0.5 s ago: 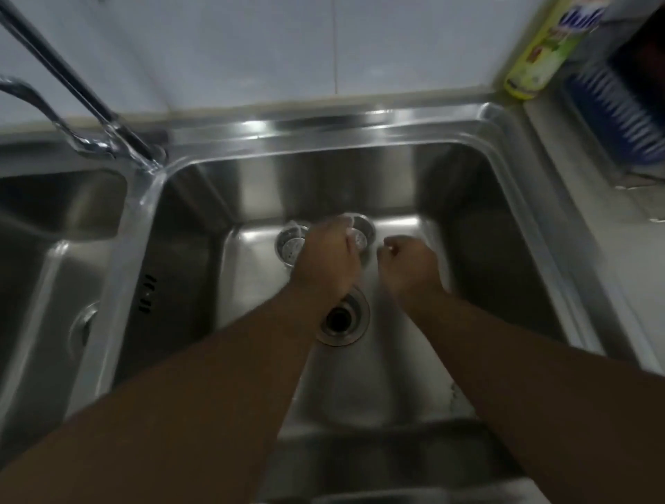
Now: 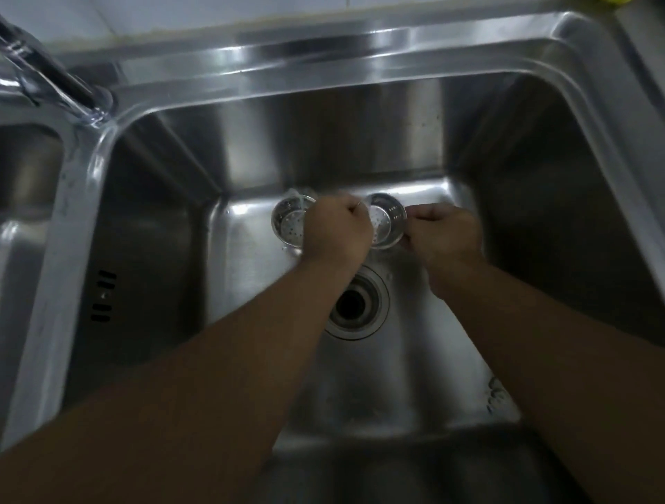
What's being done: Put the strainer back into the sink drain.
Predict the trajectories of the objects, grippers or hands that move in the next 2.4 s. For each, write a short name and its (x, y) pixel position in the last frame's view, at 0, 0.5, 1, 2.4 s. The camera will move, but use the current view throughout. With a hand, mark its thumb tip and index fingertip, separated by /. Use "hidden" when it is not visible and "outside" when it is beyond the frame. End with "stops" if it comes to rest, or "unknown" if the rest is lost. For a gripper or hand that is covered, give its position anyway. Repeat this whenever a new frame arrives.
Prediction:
round metal sink strainer: (381, 221) (352, 300) (344, 299) (344, 299)
round metal sink strainer: (294, 220) (294, 220) (295, 222) (14, 329)
left hand: (360, 203)/(367, 212) (323, 297)/(334, 290) (277, 215)/(277, 205) outside/(23, 343)
right hand: (392, 226)/(396, 216) (376, 294)/(373, 286) (313, 218)/(320, 218) (53, 319)/(68, 313)

